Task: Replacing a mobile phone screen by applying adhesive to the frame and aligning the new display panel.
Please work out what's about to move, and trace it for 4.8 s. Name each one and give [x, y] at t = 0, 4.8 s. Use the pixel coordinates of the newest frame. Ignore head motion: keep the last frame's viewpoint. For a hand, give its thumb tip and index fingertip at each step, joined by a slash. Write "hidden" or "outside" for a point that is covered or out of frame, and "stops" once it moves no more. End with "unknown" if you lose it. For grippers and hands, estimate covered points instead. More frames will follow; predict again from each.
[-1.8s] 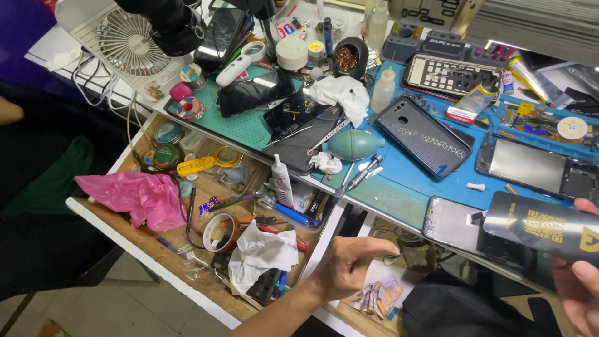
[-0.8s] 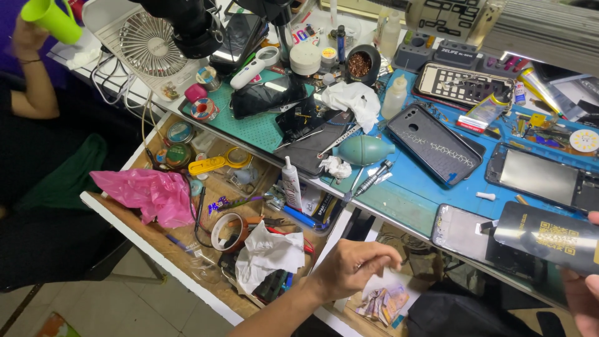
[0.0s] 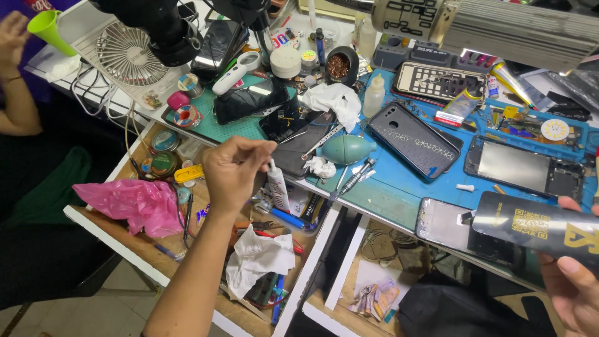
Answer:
black display panel with gold logo and QR code: [541, 227] [563, 238]

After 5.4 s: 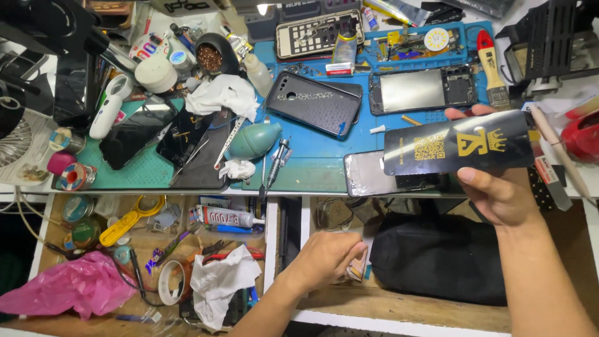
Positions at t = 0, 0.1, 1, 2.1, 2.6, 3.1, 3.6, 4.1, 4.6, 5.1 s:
yellow and silver glue tube with black nozzle: [343, 52] [343, 52] [343, 52] [343, 52] [343, 52] [343, 52] [343, 52] [355, 37] [341, 63] [258, 193]
left hand: [364, 245]/[347, 254] [362, 247]/[353, 250] [364, 250]/[354, 256] [361, 254]/[365, 255] [358, 258]/[359, 260] [348, 259]/[354, 265] [349, 63]/[337, 41] [362, 43]/[345, 28] [358, 60]/[338, 38] [249, 186]/[232, 177]

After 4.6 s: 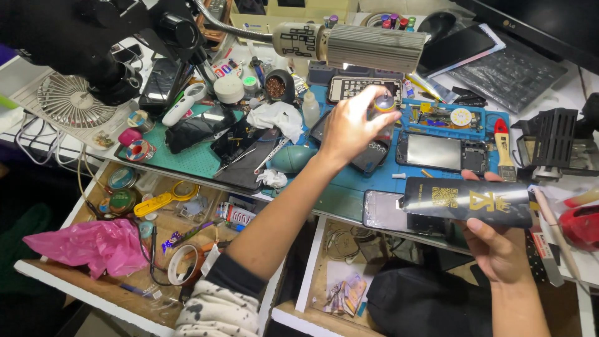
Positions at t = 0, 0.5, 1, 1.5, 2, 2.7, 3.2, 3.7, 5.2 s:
yellow and silver glue tube with black nozzle: [382, 114] [293, 195] [221, 190] [206, 189] [227, 195] [386, 108] [376, 110] stops
phone LCD with silver back and orange flex cable: [233, 140] [233, 140] [233, 140] [233, 140] [233, 140] [233, 140] [233, 140] [238, 133] [309, 258]
left hand: [396, 115]/[384, 96] [291, 186]/[277, 177] [204, 203]/[203, 180] [195, 205]/[190, 181] [226, 199]/[204, 176] [388, 110]/[389, 92] [287, 127]/[287, 123] [248, 149]/[232, 118] [274, 267]/[329, 273]

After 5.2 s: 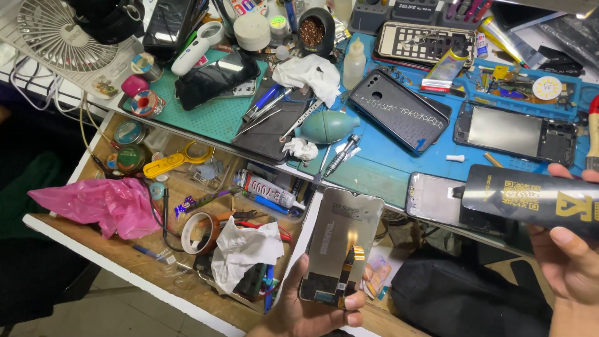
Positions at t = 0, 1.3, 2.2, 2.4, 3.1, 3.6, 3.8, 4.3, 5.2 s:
black display panel with gold logo and QR code: [537, 198] [547, 204] [548, 206] [549, 207] [546, 205] [544, 203] [545, 205] stops
phone LCD with silver back and orange flex cable: [342, 247] [365, 274] [357, 233] [355, 230] [377, 260] [377, 282] [382, 285] [394, 291] [405, 302]
left hand: [302, 256]/[364, 267] [319, 304]/[356, 273] [336, 266]/[345, 228] [331, 265]/[346, 219] [356, 254]/[382, 238] [373, 255]/[384, 243] [384, 259]/[385, 244] [403, 257]/[401, 252] [413, 278]/[409, 275]

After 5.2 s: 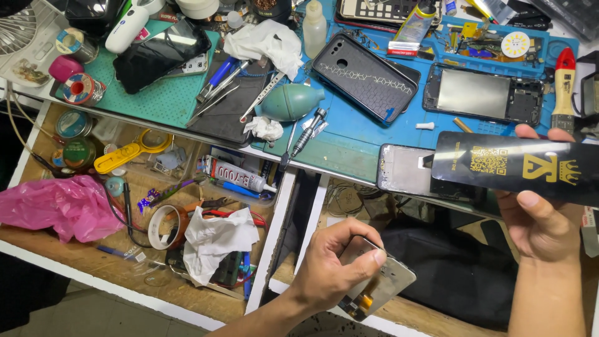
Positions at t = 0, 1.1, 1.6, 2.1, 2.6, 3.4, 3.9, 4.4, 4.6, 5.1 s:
phone LCD with silver back and orange flex cable: [374, 279] [379, 274] [381, 276] [382, 268] [381, 260] [353, 142] [348, 128] [356, 115] [359, 119] [358, 123]
left hand: [383, 254]/[380, 251] [380, 251]/[381, 248] [378, 242]/[381, 237] [382, 246]/[386, 242] [387, 257]/[391, 250] [346, 142]/[344, 131] [330, 132]/[340, 122] [329, 115]/[348, 115] [335, 118]/[350, 117] [337, 128]/[347, 125]

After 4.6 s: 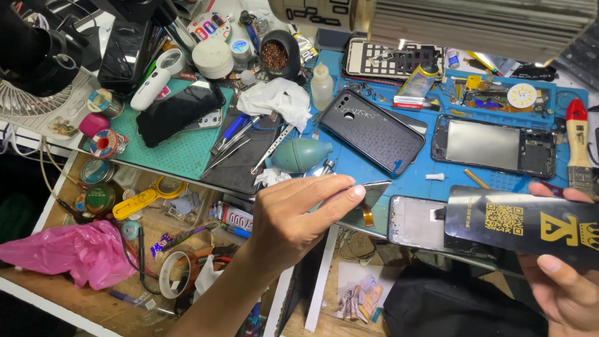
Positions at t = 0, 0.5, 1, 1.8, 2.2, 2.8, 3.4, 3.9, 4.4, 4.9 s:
phone LCD with silver back and orange flex cable: [368, 194] [367, 197] [364, 205] [357, 207] [358, 206] [358, 206] [366, 202] [344, 210] stops
left hand: [344, 191]/[359, 193] [347, 200]/[357, 199] [343, 206]/[355, 193] [344, 217]/[352, 215] [345, 216]/[353, 214] [346, 220]/[350, 219] [360, 193]/[363, 187] [335, 207]/[339, 194] stops

